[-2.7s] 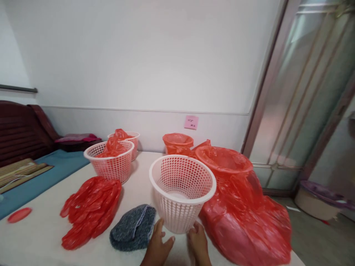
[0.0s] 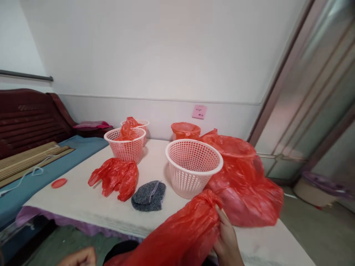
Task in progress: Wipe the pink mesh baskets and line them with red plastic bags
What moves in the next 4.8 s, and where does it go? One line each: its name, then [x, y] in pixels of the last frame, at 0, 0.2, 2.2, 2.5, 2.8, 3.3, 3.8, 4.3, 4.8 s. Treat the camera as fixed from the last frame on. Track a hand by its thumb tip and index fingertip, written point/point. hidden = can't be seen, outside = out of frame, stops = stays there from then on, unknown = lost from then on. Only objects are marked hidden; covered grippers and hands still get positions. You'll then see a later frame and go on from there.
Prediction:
pink mesh basket: [193, 167] [193, 167] [203, 162] [196, 183] [217, 177] [196, 203] [193, 200] [195, 220] [198, 217]
red plastic bag: [180, 235] [187, 238] hidden hidden hidden [198, 166] [197, 170] [203, 172] [205, 186]
right hand: [213, 204]/[209, 201] [209, 206]/[206, 196] [201, 180]/[198, 183] [205, 198]/[203, 205] [209, 211]/[215, 174] [227, 170]/[222, 172] [222, 179]/[218, 183] [230, 184]/[223, 190] [228, 194]/[220, 187]

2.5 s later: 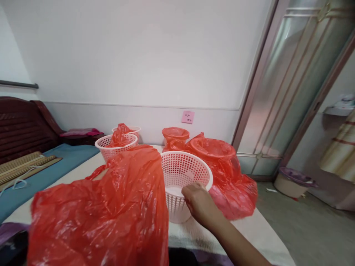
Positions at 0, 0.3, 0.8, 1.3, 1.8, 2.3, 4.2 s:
pink mesh basket: [182, 182] [194, 173] [180, 199] [179, 196] [179, 212] [182, 209] [186, 200]
red plastic bag: hidden hidden [184, 166] [183, 170] [187, 172] [189, 184] [182, 177]
right hand: [189, 194]/[187, 200] [188, 202]/[192, 171] [205, 168]/[202, 170] [203, 176]/[200, 181] [208, 180]/[204, 185] [207, 189]/[201, 184] [194, 187]/[188, 189]

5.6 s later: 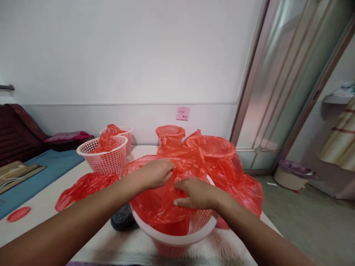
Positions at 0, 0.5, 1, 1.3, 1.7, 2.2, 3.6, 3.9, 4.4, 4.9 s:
pink mesh basket: [174, 225] [174, 225] [174, 225] [174, 225] [174, 225] [174, 225] [197, 210] [183, 260] stops
red plastic bag: [164, 192] [177, 193] [194, 205] [194, 203] [190, 191] [186, 208] [189, 197] [188, 197] [187, 204] [174, 191]
right hand: [178, 202]/[178, 194] [197, 233]/[188, 215] [241, 253]/[252, 258] [215, 191]/[213, 178] [209, 166]/[205, 149] [200, 185]/[203, 187] [209, 172]/[212, 175] [223, 173]/[221, 173] [244, 203]/[234, 199] [231, 206]/[222, 189]

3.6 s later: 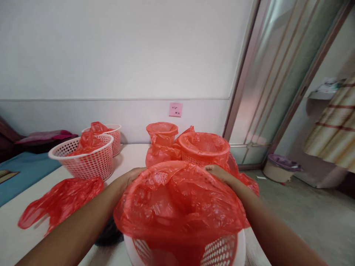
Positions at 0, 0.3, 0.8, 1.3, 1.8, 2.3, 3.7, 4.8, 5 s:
red plastic bag: [180, 203] [179, 204] [178, 213] [162, 199] [160, 195] [159, 197] [160, 205] [161, 208] [163, 205]
left hand: [156, 167]/[154, 178] [122, 168]/[126, 171] outside [130, 251]/[127, 257] [129, 235]/[127, 244] [122, 242]/[132, 223] outside outside outside
right hand: [202, 174]/[205, 177] [218, 175]/[216, 174] [243, 212]/[231, 206] [228, 217]/[217, 198] [220, 230]/[215, 236] [219, 246]/[217, 254] outside outside outside

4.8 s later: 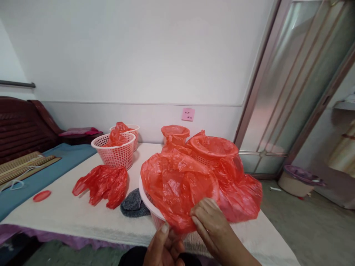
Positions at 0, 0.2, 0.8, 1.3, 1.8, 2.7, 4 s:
pink mesh basket: [169, 207] [169, 207] [172, 211] [172, 211] [174, 209] [175, 205] [176, 201]
left hand: [174, 220]/[170, 223] [168, 211]/[167, 220] [153, 185]/[147, 191] [141, 196]/[141, 194] [142, 200]/[143, 196] [167, 221]/[165, 205] [147, 159]/[149, 164]
right hand: [195, 216]/[192, 222] [194, 218]/[193, 225] [186, 230]/[184, 215] [198, 228]/[187, 223] [200, 232]/[190, 230] [192, 222]/[185, 215] [191, 229]/[187, 223]

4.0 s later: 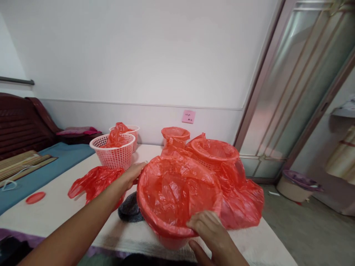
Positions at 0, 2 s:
pink mesh basket: [177, 208] [173, 217]
red plastic bag: [179, 196] [173, 212]
right hand: [194, 240]/[189, 233] [201, 171]/[199, 169]

